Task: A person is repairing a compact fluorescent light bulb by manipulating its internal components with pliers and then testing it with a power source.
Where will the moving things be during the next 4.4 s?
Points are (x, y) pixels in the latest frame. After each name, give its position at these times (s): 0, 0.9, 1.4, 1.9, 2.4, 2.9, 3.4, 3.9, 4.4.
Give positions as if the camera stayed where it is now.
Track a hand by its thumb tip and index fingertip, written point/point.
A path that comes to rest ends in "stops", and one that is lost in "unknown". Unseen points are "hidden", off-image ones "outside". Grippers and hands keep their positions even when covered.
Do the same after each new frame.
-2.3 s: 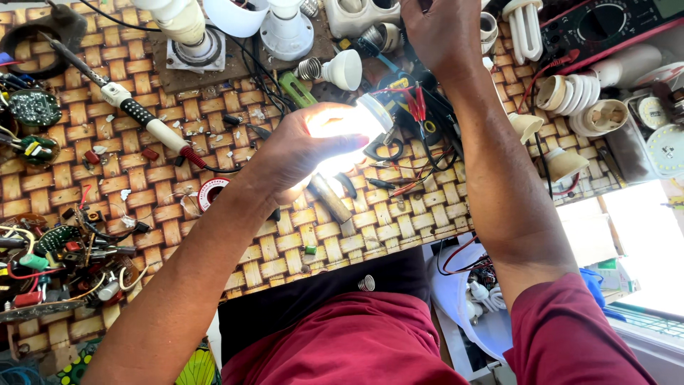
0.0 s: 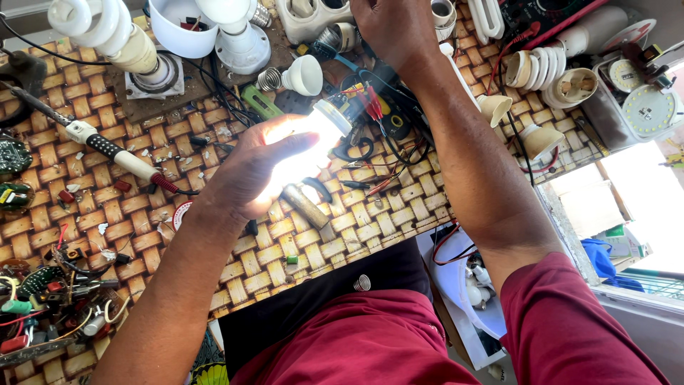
white U-tube fluorescent bulb with exposed circuit: (308, 139) (308, 138) (309, 139) (310, 140) (320, 139) (329, 139) (332, 138) (321, 136) (310, 131)
left hand: (318, 138)/(328, 128) (319, 137)/(328, 128) (317, 134)/(331, 131) (315, 129)/(333, 133) (320, 148)/(329, 121) (339, 161)/(338, 104) (346, 148)/(334, 99) (357, 143)/(333, 101) (343, 136)/(317, 97)

